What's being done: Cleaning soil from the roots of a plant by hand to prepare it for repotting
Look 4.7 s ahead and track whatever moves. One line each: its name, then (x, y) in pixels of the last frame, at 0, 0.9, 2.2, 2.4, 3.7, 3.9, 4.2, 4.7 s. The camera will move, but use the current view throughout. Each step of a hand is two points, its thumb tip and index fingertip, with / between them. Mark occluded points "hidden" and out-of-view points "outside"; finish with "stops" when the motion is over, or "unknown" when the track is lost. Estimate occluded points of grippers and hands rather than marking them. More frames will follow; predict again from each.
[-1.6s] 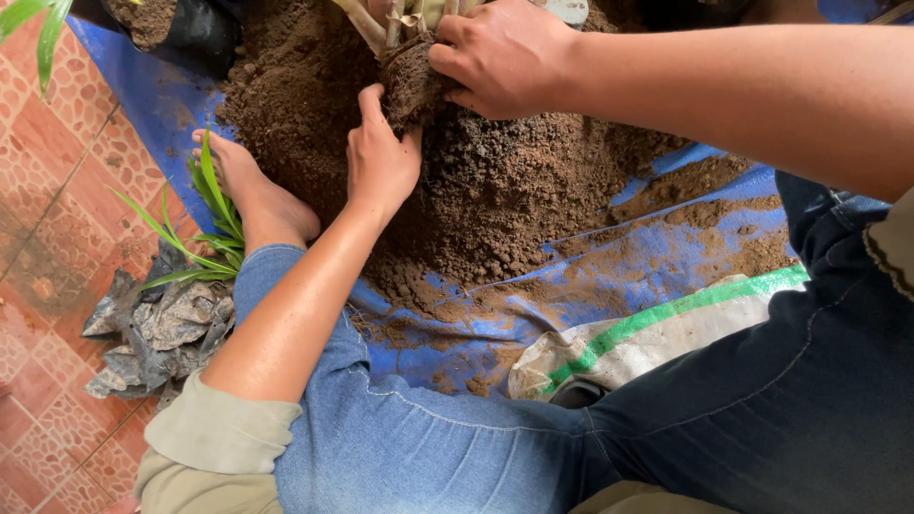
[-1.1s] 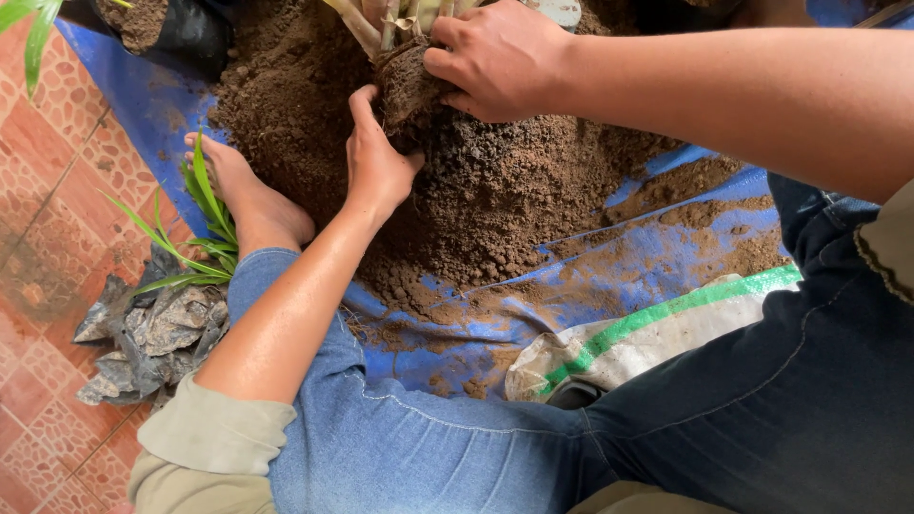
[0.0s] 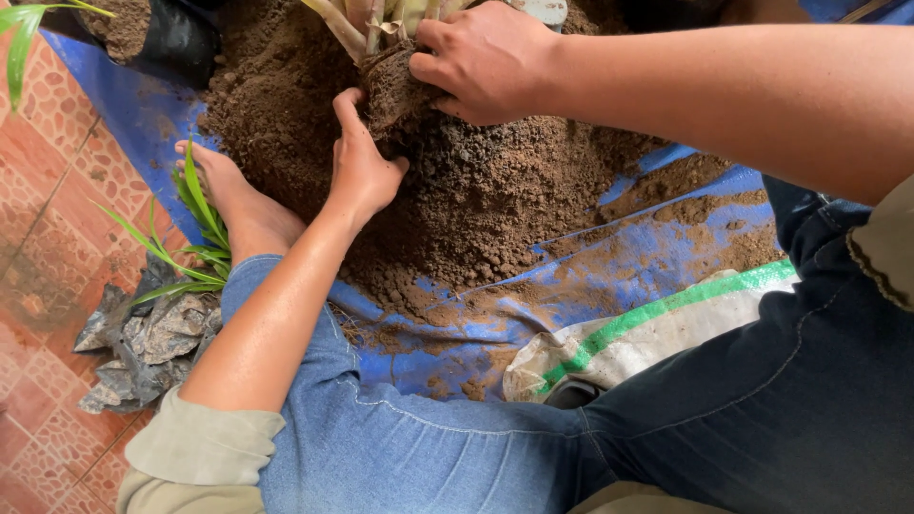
left hand: (395, 163)/(360, 97) (382, 184)/(370, 145) (379, 119)/(376, 31) (379, 119)/(384, 41) (371, 102)/(390, 72) (365, 107)/(379, 69) (368, 113)/(376, 71) (400, 112)/(393, 70)
right hand: (448, 97)/(438, 62) (449, 92)/(439, 55) (455, 109)/(438, 54) (458, 125)/(440, 50) (456, 86)/(432, 59) (455, 104)/(434, 52) (443, 95)/(431, 55) (455, 77)/(432, 60)

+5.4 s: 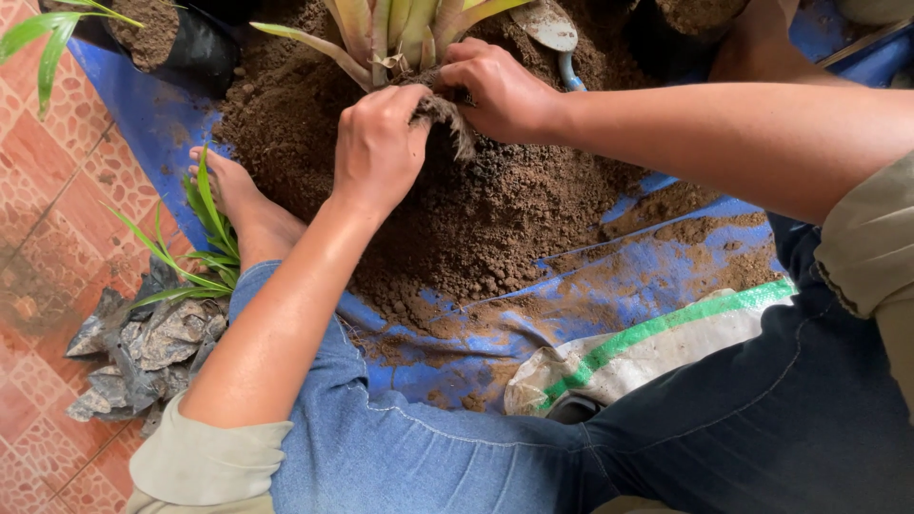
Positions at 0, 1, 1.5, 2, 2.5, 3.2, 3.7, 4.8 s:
left hand: (419, 119)/(425, 85) (391, 98)/(389, 89) (394, 130)/(392, 114) (380, 122)/(383, 102) (377, 130)/(382, 106) (366, 116)/(378, 90) (364, 92)/(357, 91) (377, 96)/(377, 97)
right hand: (458, 110)/(442, 95) (459, 125)/(460, 105) (453, 117)/(474, 122) (444, 102)/(476, 113) (445, 93)/(478, 105) (443, 83)/(460, 91) (438, 88)/(470, 100) (482, 177)/(456, 162)

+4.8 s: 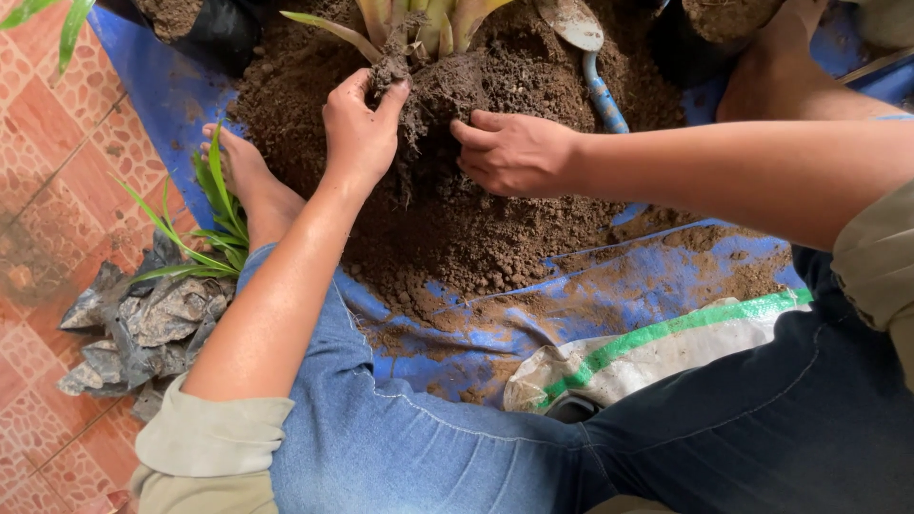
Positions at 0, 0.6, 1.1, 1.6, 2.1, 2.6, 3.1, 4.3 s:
left hand: (399, 86)/(399, 87) (396, 89)/(395, 83) (401, 95)/(397, 89) (401, 97)/(398, 84) (401, 97)/(397, 86) (396, 98)/(395, 90) (416, 118)/(396, 94) (379, 120)/(390, 81)
right hand: (495, 174)/(470, 158) (486, 172)/(423, 150) (489, 175)/(463, 164) (514, 112)/(511, 91) (553, 49)/(545, 46) (542, 104)/(543, 108) (476, 116)/(475, 34) (456, 107)/(431, 29)

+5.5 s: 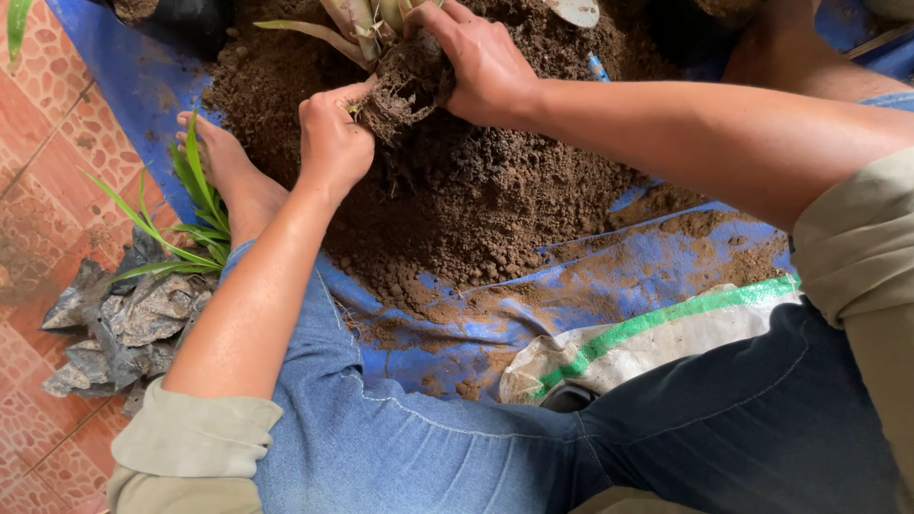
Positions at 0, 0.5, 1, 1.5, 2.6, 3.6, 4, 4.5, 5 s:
bromeliad plant with soil-covered root ball: (400, 54) (403, 52) (398, 43) (403, 47) (431, 62) (436, 72) (442, 73) (446, 76) (447, 79)
left hand: (343, 134)/(372, 79) (374, 114)/(369, 72) (415, 125)/(366, 66) (388, 132)/(348, 46) (353, 148)/(377, 93) (361, 145)/(391, 106) (394, 164)/(387, 123) (404, 168)/(400, 138) (407, 171)/(402, 139)
right hand: (459, 89)/(411, 19) (445, 85)/(417, 29) (463, 71)/outside (482, 73)/outside (452, 159)/(429, 79) (461, 153)/(430, 125) (470, 164)/(431, 121) (464, 170)/(433, 127) (465, 174)/(438, 129)

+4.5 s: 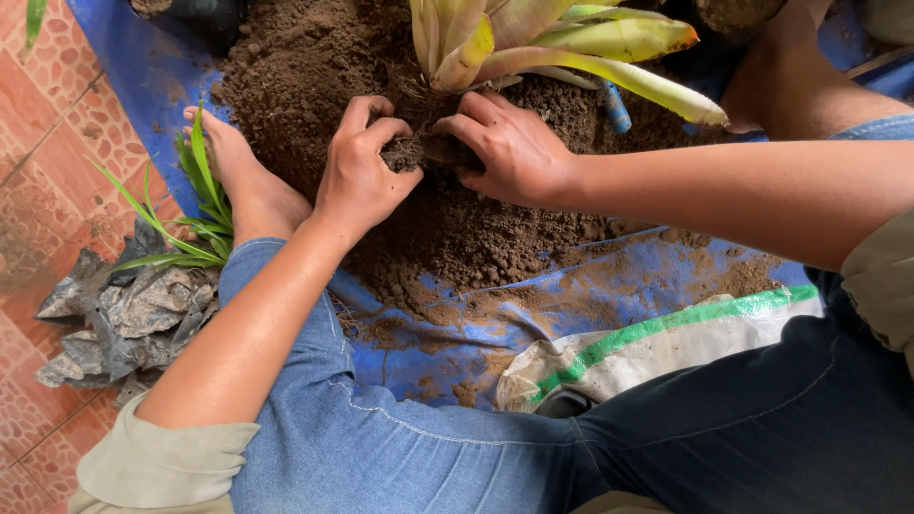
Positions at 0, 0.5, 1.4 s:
left hand: (409, 166)/(405, 135) (412, 169)/(408, 136) (433, 144)/(408, 85)
right hand: (471, 170)/(441, 124) (472, 174)/(446, 127) (486, 190)/(456, 152)

